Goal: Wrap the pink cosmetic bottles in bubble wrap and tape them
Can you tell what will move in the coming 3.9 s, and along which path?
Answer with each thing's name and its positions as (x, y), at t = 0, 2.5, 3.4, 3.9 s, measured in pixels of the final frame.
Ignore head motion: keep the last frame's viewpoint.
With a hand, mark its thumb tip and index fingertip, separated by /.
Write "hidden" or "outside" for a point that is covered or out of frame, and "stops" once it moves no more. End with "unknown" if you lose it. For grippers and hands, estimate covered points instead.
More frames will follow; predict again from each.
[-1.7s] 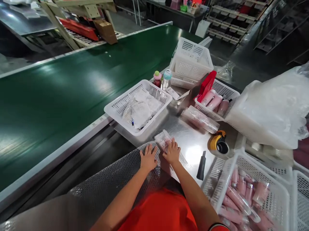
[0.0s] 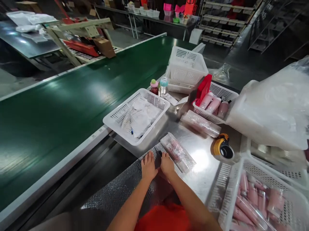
bubble-wrapped bundle of pink bottles: (178, 153) (176, 148) (174, 147) (169, 148)
black utility knife: (161, 157) (211, 176) stops
right hand: (164, 159)/(162, 154) (174, 161)/(174, 150) (232, 151)/(227, 155) unknown

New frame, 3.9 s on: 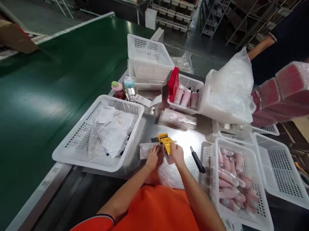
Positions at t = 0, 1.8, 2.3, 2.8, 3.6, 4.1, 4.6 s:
bubble-wrapped bundle of pink bottles: (155, 151) hidden (165, 156) (182, 151) (176, 133) (174, 129) (174, 129)

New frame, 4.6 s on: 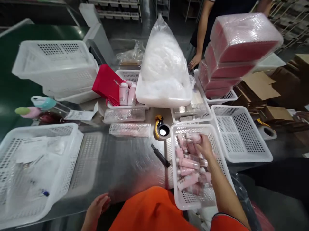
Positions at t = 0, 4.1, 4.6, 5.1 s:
pair of pink cosmetic bottles: (197, 143) (110, 196) (132, 175) (134, 164)
right hand: (196, 144)/(197, 137) (102, 204)/(105, 194) (126, 177)/(127, 169) (125, 172)/(127, 166)

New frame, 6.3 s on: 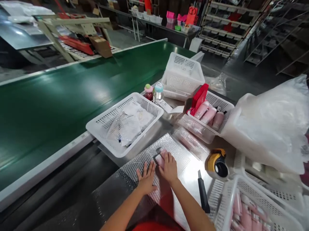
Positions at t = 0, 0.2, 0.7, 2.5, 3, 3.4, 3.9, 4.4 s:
long bubble wrap sheet: (135, 180) (135, 180) (135, 180) (131, 182) (126, 181) (124, 185) (133, 179) (128, 180)
left hand: (154, 190)/(153, 165) (154, 190)/(153, 165) (155, 188)/(153, 164) (160, 163)/(158, 166) unknown
right hand: (160, 167)/(164, 154) (159, 166)/(164, 152) (159, 163)/(166, 152) (168, 159)/(167, 160) (159, 173)/(156, 162) (162, 165)/(162, 160) (166, 164)/(172, 156) (164, 165)/(170, 157)

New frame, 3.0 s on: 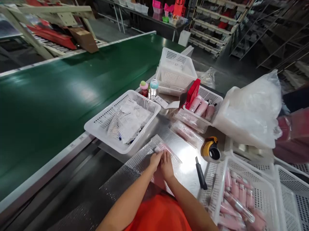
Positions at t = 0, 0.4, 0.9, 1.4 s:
long bubble wrap sheet: (133, 173) (132, 176) (139, 170) (135, 172)
right hand: (162, 163)/(158, 154) (164, 155)/(164, 151) (167, 154)/(172, 147) (166, 155)/(170, 148)

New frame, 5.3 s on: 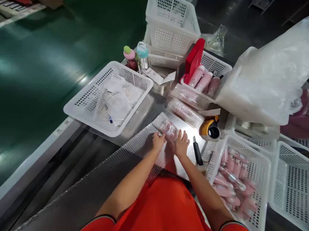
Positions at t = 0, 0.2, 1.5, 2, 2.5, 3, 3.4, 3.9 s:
long bubble wrap sheet: (127, 164) (129, 159) (132, 156) (128, 160) (127, 160) (126, 162) stops
black utility knife: (197, 151) (197, 151) (197, 151) (197, 151) (197, 151) (197, 151) (199, 150) (162, 138)
right hand: (171, 142)/(179, 129) (180, 144)/(182, 137) (185, 139)/(186, 134) (166, 136)/(173, 127) (169, 133)/(172, 122) (168, 134)/(171, 122) (195, 145)/(201, 142) (167, 140)/(165, 138)

